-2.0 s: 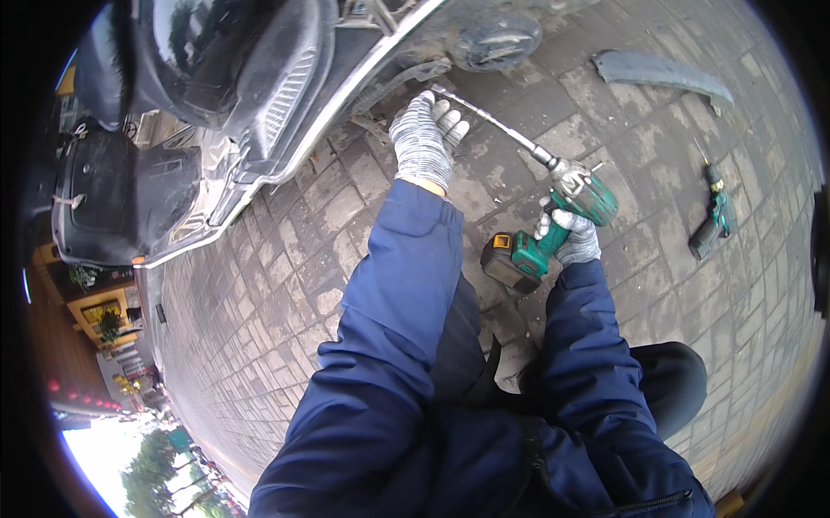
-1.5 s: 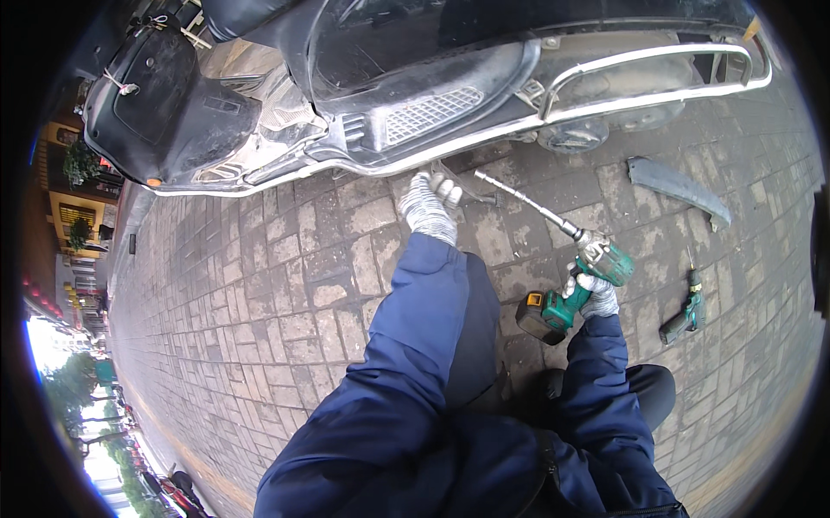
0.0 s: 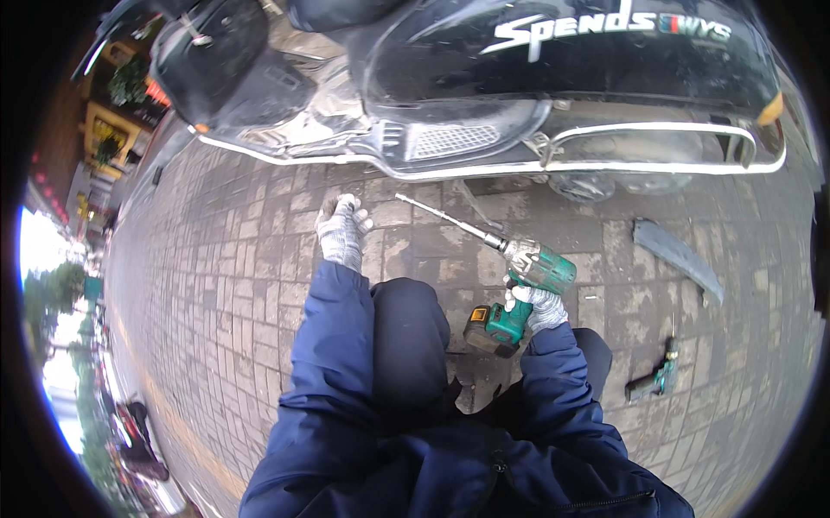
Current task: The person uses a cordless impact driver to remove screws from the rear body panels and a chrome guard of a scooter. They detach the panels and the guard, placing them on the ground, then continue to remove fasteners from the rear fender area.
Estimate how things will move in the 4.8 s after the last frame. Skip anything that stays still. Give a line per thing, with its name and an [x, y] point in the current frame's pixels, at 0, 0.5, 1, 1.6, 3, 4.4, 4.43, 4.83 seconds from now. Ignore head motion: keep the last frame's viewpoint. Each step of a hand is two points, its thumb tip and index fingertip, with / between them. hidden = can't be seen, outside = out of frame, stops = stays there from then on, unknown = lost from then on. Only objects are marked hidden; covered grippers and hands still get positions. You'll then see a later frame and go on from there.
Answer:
green impact wrench with long socket extension: [527, 275] [536, 284] [500, 267] [472, 228] [295, 70] [462, 249] [464, 256] [464, 283]
dusty patterned scooter floor mat: [331, 110] [331, 110] [334, 100] [318, 87] [332, 103] stops
left hand: [347, 197]/[346, 195] [336, 156]/[332, 158] [358, 145]/[349, 135] [331, 111]/[326, 105] [371, 136]/[374, 124] [393, 224]/[393, 219] [395, 229]/[394, 224] [403, 241]/[400, 234]
right hand: [518, 293]/[516, 273] [518, 299]/[519, 276] [469, 277]/[478, 258] [423, 231]/[449, 214] [282, 86]/[280, 80] [431, 259]/[440, 244] [433, 266]/[442, 255] [448, 286]/[449, 287]

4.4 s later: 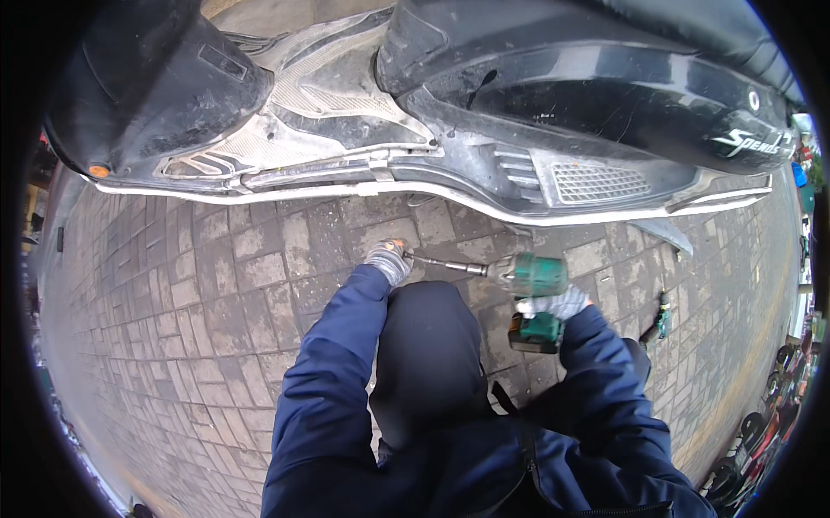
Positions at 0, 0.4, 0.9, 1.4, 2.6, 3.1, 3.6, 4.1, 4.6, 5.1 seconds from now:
green impact wrench with long socket extension: [533, 282] [498, 298] stops
chrome scooter guard rail: [599, 218] [599, 218] [575, 201] [582, 194] [606, 204] [600, 209] [603, 214] [645, 228] [629, 175] [565, 148]
left hand: [406, 257]/[400, 251] [405, 265]/[394, 257] [398, 181]/[416, 189] [455, 175]/[457, 163] [443, 182]/[468, 185] [443, 195]/[469, 191] [454, 196]/[479, 206] [466, 207]/[485, 218] [460, 162]/[469, 165] [406, 165]/[418, 178]
right hand: [522, 307]/[519, 289] [491, 308]/[489, 308] [653, 196]/[640, 189] [661, 190]/[658, 185] [711, 165]/[703, 189] [706, 164]/[697, 190] [702, 166]/[696, 192] [747, 173]/[743, 204] [672, 258]/[664, 253] [654, 327]/[654, 331]

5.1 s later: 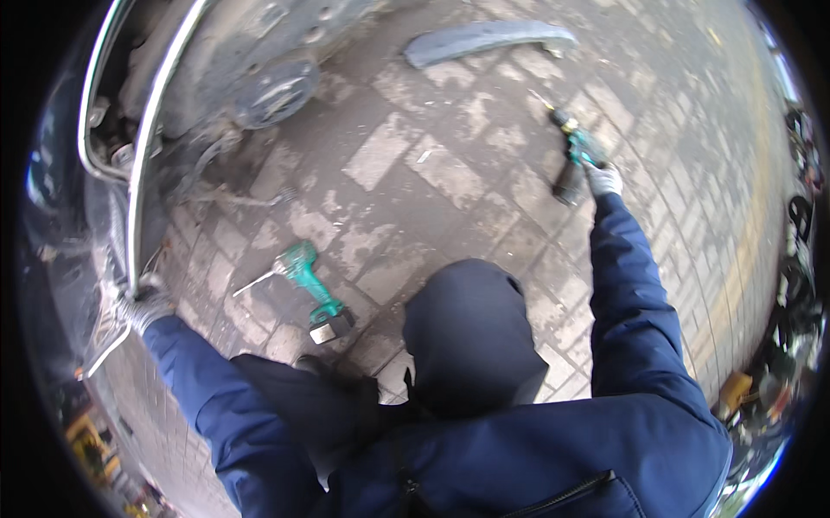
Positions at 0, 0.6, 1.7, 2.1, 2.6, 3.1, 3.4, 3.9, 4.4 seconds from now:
teal and black cordless drill: [578, 149] [584, 156] [168, 153] [87, 214] [85, 230] [98, 232] [87, 228] [84, 253] [86, 252]
chrome scooter guard rail: [137, 181] [175, 175] [127, 296] stops
left hand: [115, 287]/[124, 285] [131, 286]/[141, 273] [124, 255]/[119, 254] [128, 258]/[120, 247] [128, 257]/[125, 250] [126, 254]/[127, 250] [118, 256]/[124, 256] [115, 253]/[115, 245] [125, 255]/[128, 244]
right hand: [582, 162]/[590, 165] [577, 161]/[572, 163] [88, 326]/[81, 248] [76, 296]/[76, 259] [80, 300]/[77, 264] [88, 306]/[85, 278] [82, 302]/[81, 273] [82, 316]/[74, 284] [82, 313]/[73, 284]

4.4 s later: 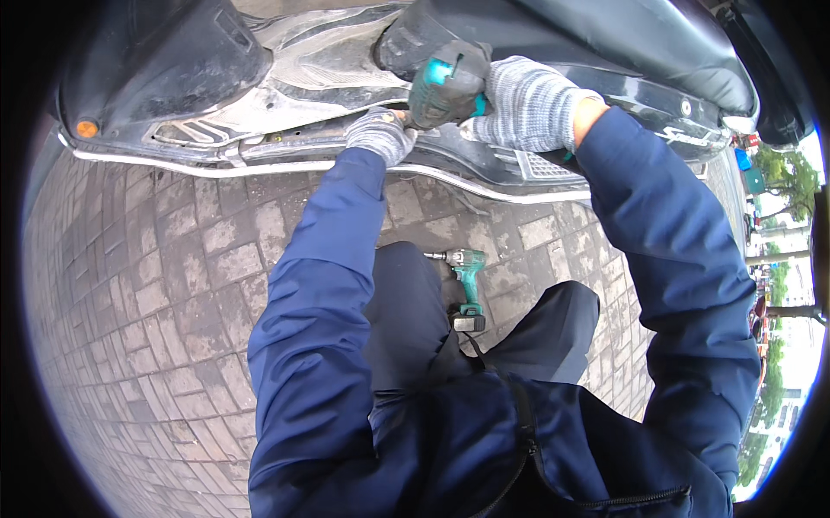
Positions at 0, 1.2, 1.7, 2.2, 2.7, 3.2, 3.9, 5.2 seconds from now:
teal and black cordless drill: [450, 85] [435, 48] [444, 49] [462, 57] [593, 136] [586, 250] [547, 293] [545, 293]
left hand: [420, 131]/[403, 121] [413, 131]/[402, 119] [428, 126]/[406, 119] [428, 125]/[406, 118] [417, 122]/[398, 115] [371, 120]/[358, 125] [358, 207]/[359, 211] [433, 165]/[439, 150]
right hand: [470, 129]/[496, 104] [459, 96]/[460, 89] [467, 99]/[466, 90] [479, 114]/[479, 97] [576, 177]/[566, 140] [586, 271]/[582, 254] [551, 305]/[545, 306] [618, 207]/[598, 190]

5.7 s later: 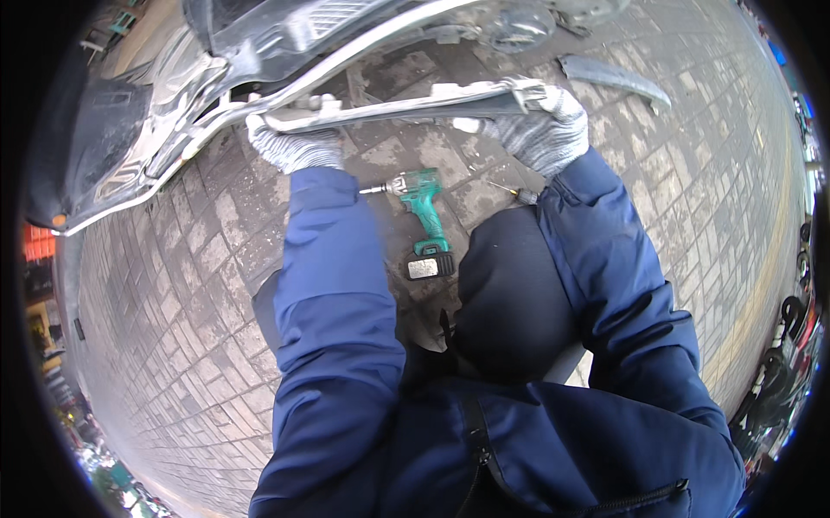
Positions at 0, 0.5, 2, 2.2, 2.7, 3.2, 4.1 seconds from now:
green impact wrench with long socket extension: [419, 198] [419, 198] [419, 198] [419, 198] [419, 198] [419, 198] [543, 143]
long plastic scooter side skirt panel: [402, 109] [408, 115] [387, 138] [368, 153] [368, 97] [431, 84] [431, 84]
left hand: [250, 109]/[288, 92] [266, 121]/[270, 110] [266, 146]/[272, 152] [252, 164]/[252, 171] [250, 129]/[264, 132] [251, 156]/[284, 148] [350, 164]/[350, 155]
right hand: [546, 93]/[481, 88] [500, 102]/[471, 111] [475, 224]/[468, 224] [476, 217]/[469, 221] [485, 219]/[478, 223] [451, 223]/[452, 223] [535, 177]/[531, 162]

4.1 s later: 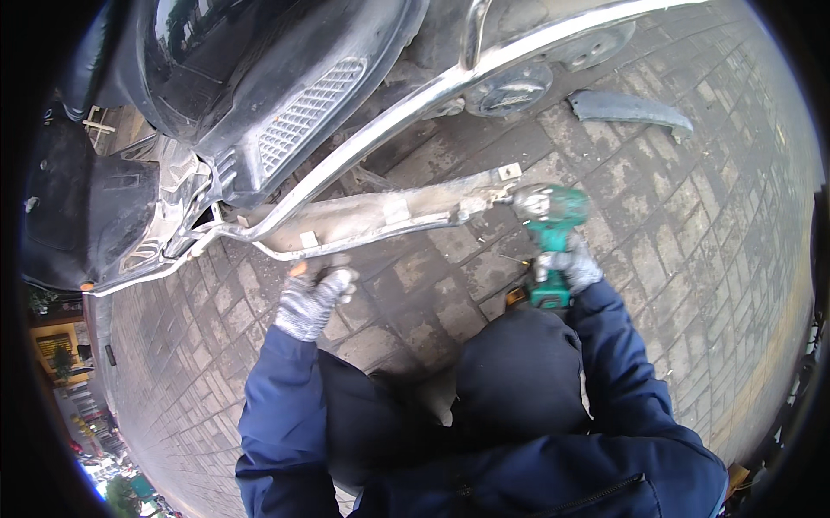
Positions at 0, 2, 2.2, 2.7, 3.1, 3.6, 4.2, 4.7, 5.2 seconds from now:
green impact wrench with long socket extension: [549, 220] [653, 77] [646, 73] outside outside outside [629, 9] [651, 47] [645, 184]
chrome scooter guard rail: [396, 117] [440, 97] [443, 111] [450, 78] [445, 79] [436, 84] [435, 90] [425, 99] [412, 120]
left hand: [342, 273]/[343, 258] [399, 177]/[371, 154] [398, 174]/[359, 163] [379, 178]/[330, 174] [369, 176]/[321, 175] [358, 175]/[319, 163] [377, 167]/[338, 159] [376, 165]/[340, 148] [382, 173]/[351, 154]
right hand: [541, 258]/[539, 238] [653, 130]/[643, 115] [642, 119]/[638, 108] [612, 47]/[611, 19] [595, 31]/outside [609, 34]/[620, 10] [628, 55]/[649, 25] [633, 74]/[658, 54] [628, 198]/[629, 183]

